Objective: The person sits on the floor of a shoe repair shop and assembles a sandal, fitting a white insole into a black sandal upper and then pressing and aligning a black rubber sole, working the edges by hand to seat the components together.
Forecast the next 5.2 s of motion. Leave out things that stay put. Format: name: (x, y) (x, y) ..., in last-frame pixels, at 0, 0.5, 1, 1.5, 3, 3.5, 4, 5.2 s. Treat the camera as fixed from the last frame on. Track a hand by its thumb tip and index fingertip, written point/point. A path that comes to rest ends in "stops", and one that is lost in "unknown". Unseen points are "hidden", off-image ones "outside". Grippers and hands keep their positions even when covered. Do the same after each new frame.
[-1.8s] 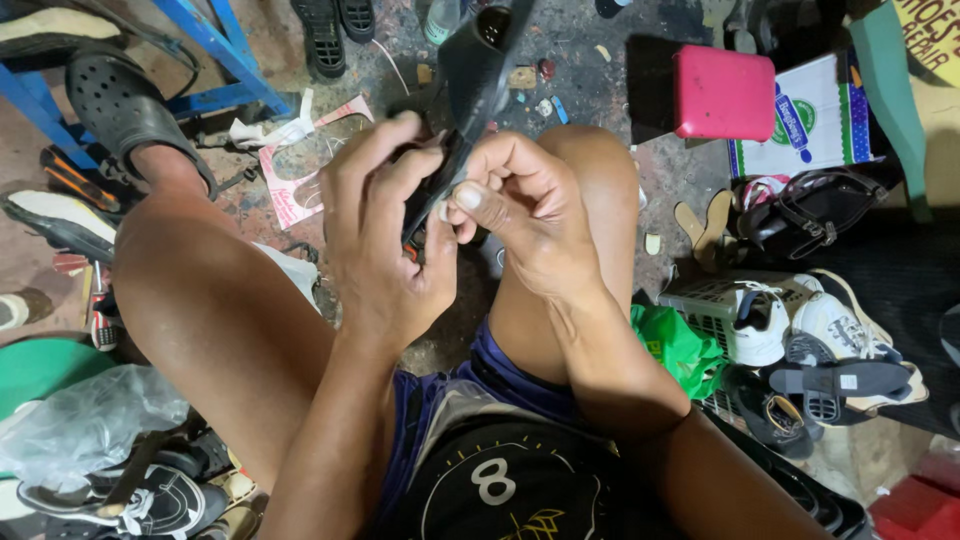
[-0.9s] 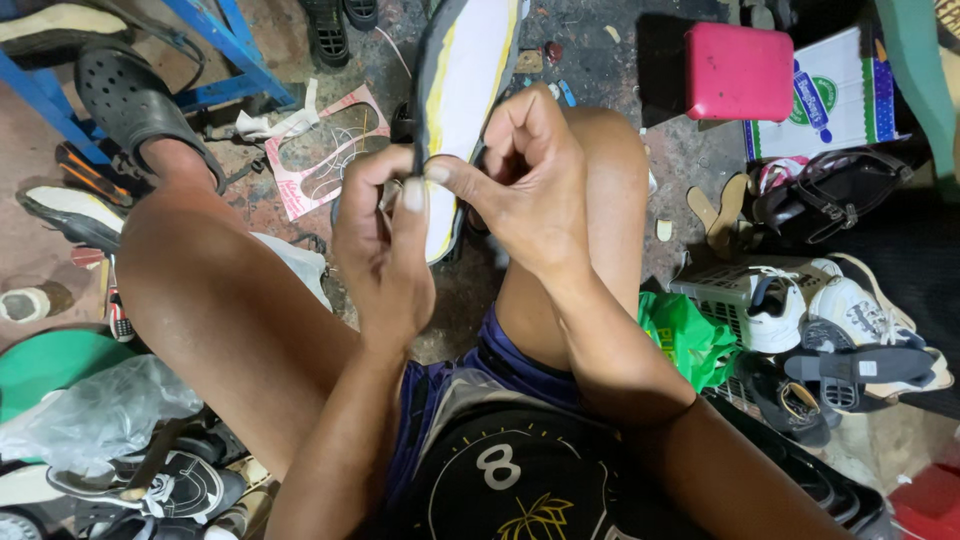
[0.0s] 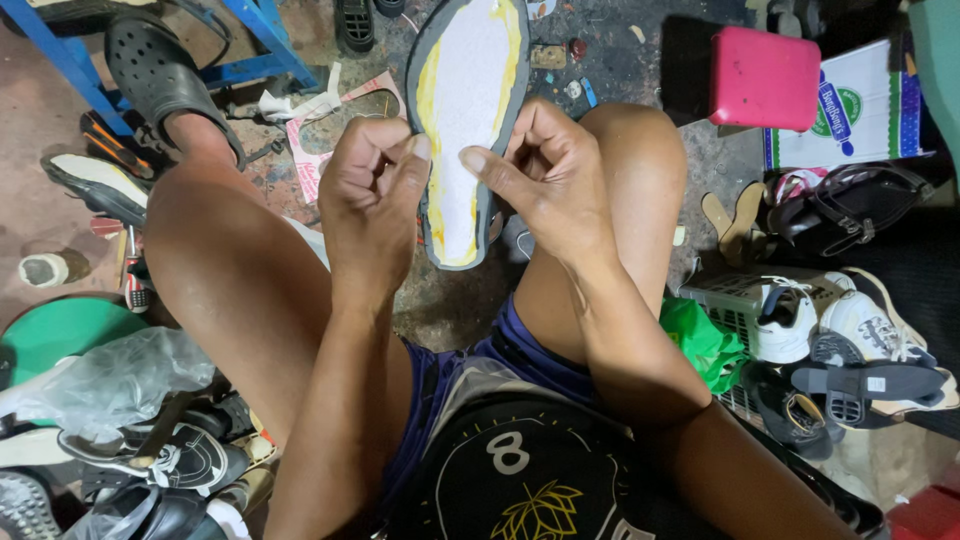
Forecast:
black sandal with white insole: (465, 120) (477, 118) (471, 133) (446, 134) (446, 163) (441, 153) (435, 145) (374, 90)
left hand: (425, 145)/(422, 146) (436, 177)/(433, 132) (425, 179)/(426, 132) (403, 160)/(407, 135) (408, 178)/(391, 142) (415, 161)/(403, 137) (426, 159)/(402, 117) (394, 129)/(353, 90)
right hand: (472, 158)/(507, 160) (481, 147)/(498, 143) (484, 142)/(506, 151) (457, 166)/(482, 169) (460, 196)/(456, 174) (473, 171)/(478, 175) (463, 183)/(467, 169) (449, 174)/(457, 186)

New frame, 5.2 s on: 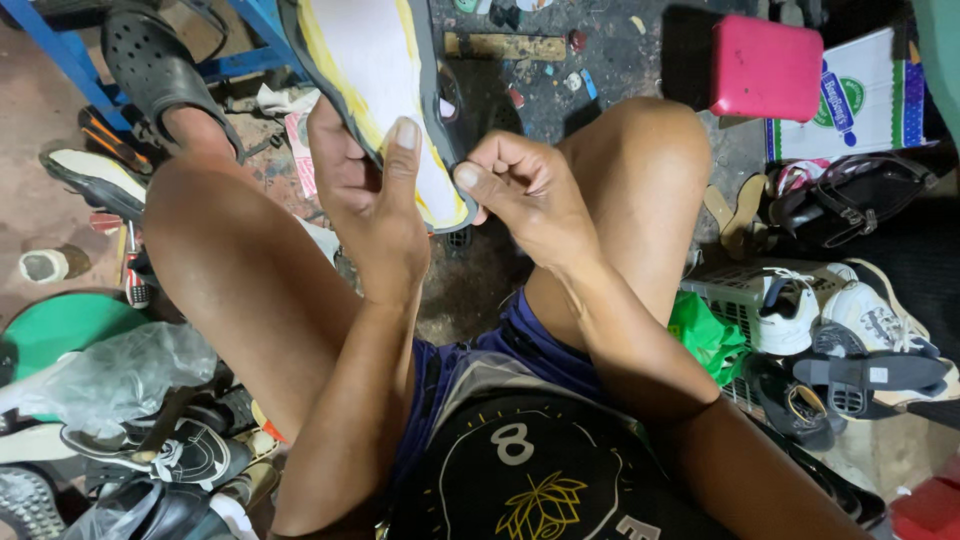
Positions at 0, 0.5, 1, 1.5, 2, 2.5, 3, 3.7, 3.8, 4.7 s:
black sandal with white insole: (386, 93) (442, 101) (475, 132) (472, 125) (485, 131) (428, 92) (395, 98) (461, 206) (461, 215) (502, 202)
left hand: (407, 133)/(364, 94) (453, 150)/(440, 108) (481, 171)/(474, 135) (445, 160)/(405, 112) (471, 152)/(451, 117) (434, 138)/(435, 121) (416, 132)/(421, 139) (431, 170)/(439, 155) (439, 179)/(443, 166) (479, 170)/(477, 156)
right hand: (461, 177)/(470, 189) (527, 130)/(520, 114) (516, 138)/(522, 146) (508, 126)/(523, 133) (520, 138)/(545, 113) (490, 139)/(519, 130) (458, 150)/(488, 143) (497, 166)/(502, 154) (499, 167)/(505, 158) (533, 149)/(539, 146)

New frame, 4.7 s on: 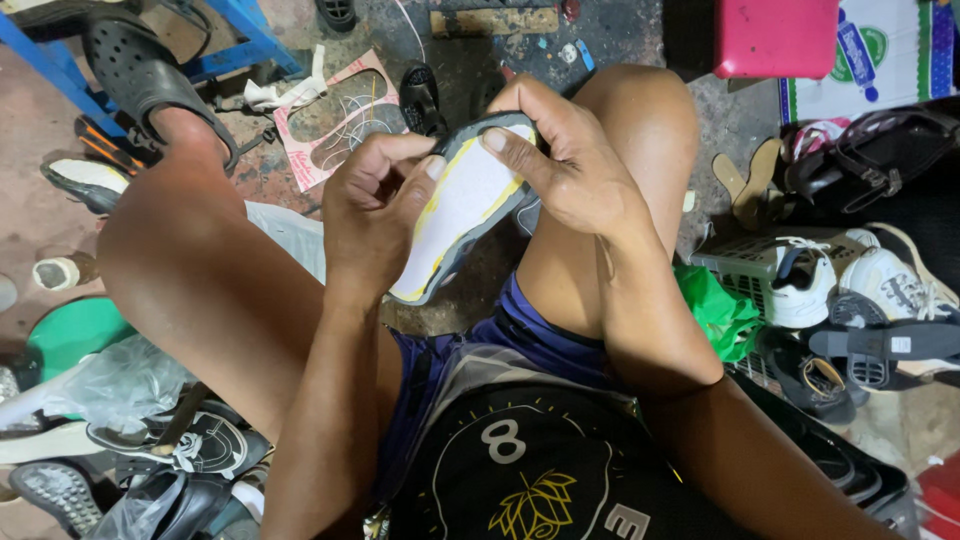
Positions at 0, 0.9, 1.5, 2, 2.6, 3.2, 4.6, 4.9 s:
black sandal with white insole: (462, 198) (527, 171) (505, 172) (489, 169) (488, 168) (500, 188) (468, 154) (460, 167)
left hand: (437, 166)/(434, 151) (509, 156)/(486, 122) (493, 154)/(466, 116) (473, 155)/(447, 110) (467, 144)/(443, 112) (474, 146)/(474, 145) (424, 127)/(436, 108) (408, 127)/(427, 123)
right hand: (487, 141)/(495, 136) (528, 139)/(535, 117) (515, 137)/(514, 114) (510, 133)/(501, 91) (506, 118)/(507, 71) (501, 126)/(500, 85) (495, 103)/(503, 100) (482, 121)/(486, 100)

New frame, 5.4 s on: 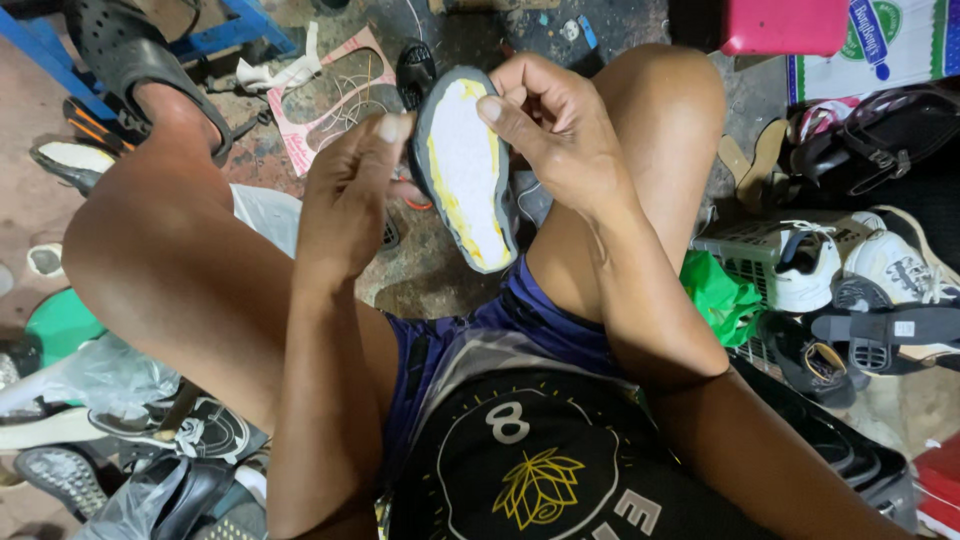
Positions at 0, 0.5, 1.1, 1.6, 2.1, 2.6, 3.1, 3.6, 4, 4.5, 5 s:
black sandal with white insole: (465, 168) (460, 188) (483, 124) (491, 120) (468, 101) (470, 95) (471, 98) (458, 103) (456, 106) (454, 108) (442, 112)
left hand: (389, 139)/(415, 137) (412, 138)/(409, 139) (430, 153)/(435, 145) (442, 151)/(444, 141) (420, 134)/(423, 98) (435, 130)/(411, 82) (451, 153)/(432, 98) (427, 134)/(425, 138) (414, 128)/(420, 145) (394, 120)/(412, 136) (402, 122)/(402, 136)
right hand: (481, 104)/(485, 110) (474, 117)/(482, 130) (547, 53)/(540, 63) (559, 48)/(550, 53) (466, 121)/(490, 40) (457, 108)/(484, 31) (459, 109)/(487, 30) (445, 127)/(469, 47) (449, 127)/(468, 55) (447, 128)/(465, 54) (429, 146)/(454, 78)

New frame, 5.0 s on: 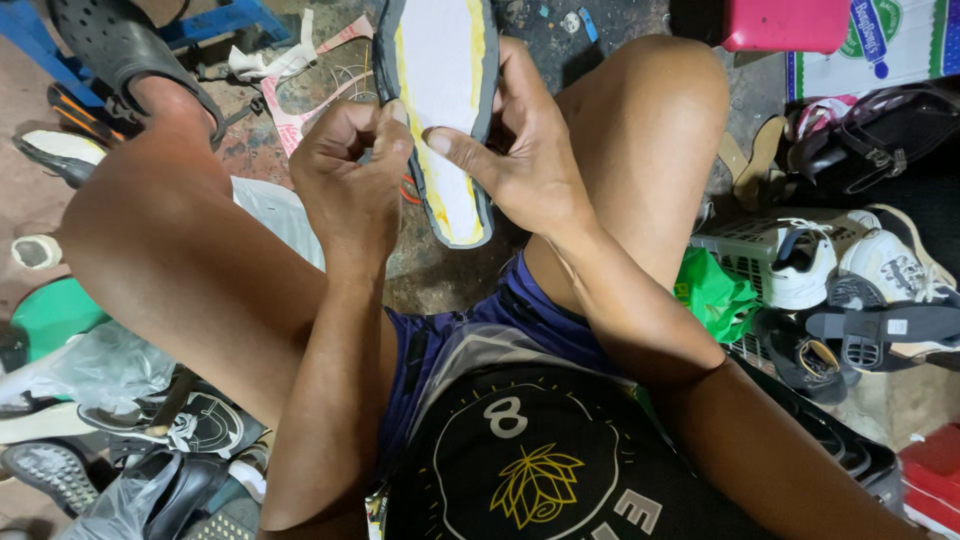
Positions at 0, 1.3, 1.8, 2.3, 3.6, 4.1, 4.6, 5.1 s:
black sandal with white insole: (442, 102) (481, 100) (485, 90) (504, 78) (479, 68) (445, 72) (443, 80) (378, 52)
left hand: (401, 112)/(401, 126) (448, 147)/(444, 106) (457, 167)/(445, 101) (429, 132)/(421, 105) (446, 137)/(424, 106) (398, 104)/(403, 81) (407, 116)/(404, 117) (346, 86)/(343, 106)
right hand: (429, 137)/(455, 67) (470, 103)/(491, 26) (477, 87)/(501, 15) (500, 68)/(523, 17) (458, 107)/(490, 33) (440, 136)/(449, 77) (431, 129)/(427, 80) (474, 115)/(493, 45)

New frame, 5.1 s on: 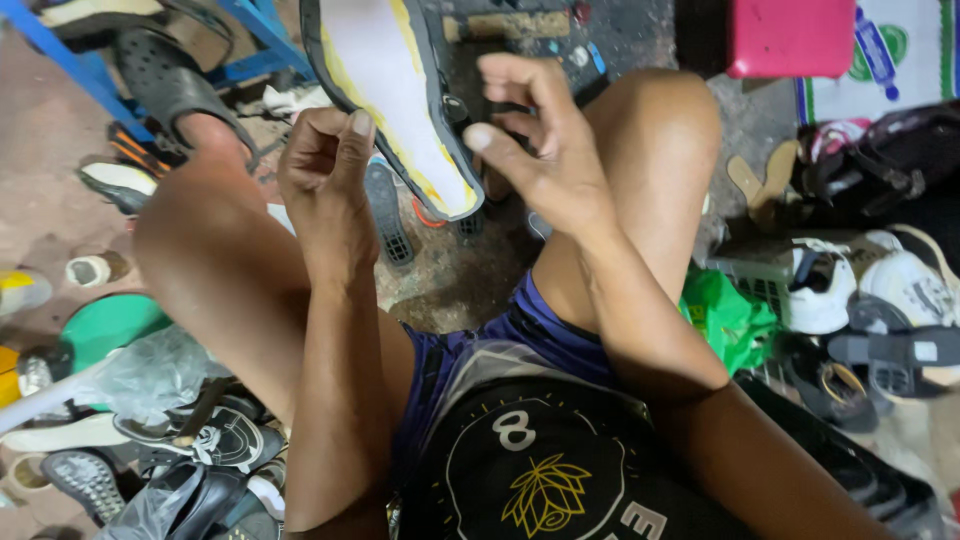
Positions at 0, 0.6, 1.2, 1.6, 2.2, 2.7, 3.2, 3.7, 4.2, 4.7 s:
black sandal with white insole: (393, 90) (364, 106) (402, 120) (450, 61) (666, 96) (602, 141) (571, 139) (570, 122) (570, 122) hidden
left hand: (363, 119)/(360, 136) (352, 93)/(366, 49) (485, 59)/outside (359, 55)/(376, 41) (303, 277)/(309, 253) (363, 238)/(355, 228) (336, 251)/(333, 245) (334, 241)/(335, 238) (484, 251)/(508, 209) (713, 518)/(749, 466)
right hand: (476, 142)/(492, 81) (497, 240)/(442, 166) (464, 225)/(453, 213) (508, 164)/(502, 156) (659, 141)/(665, 136) (606, 160)/(604, 158) (577, 158)/(575, 155) (573, 167)/(570, 170) (586, 152)/(574, 144) (619, 220)/(631, 181)

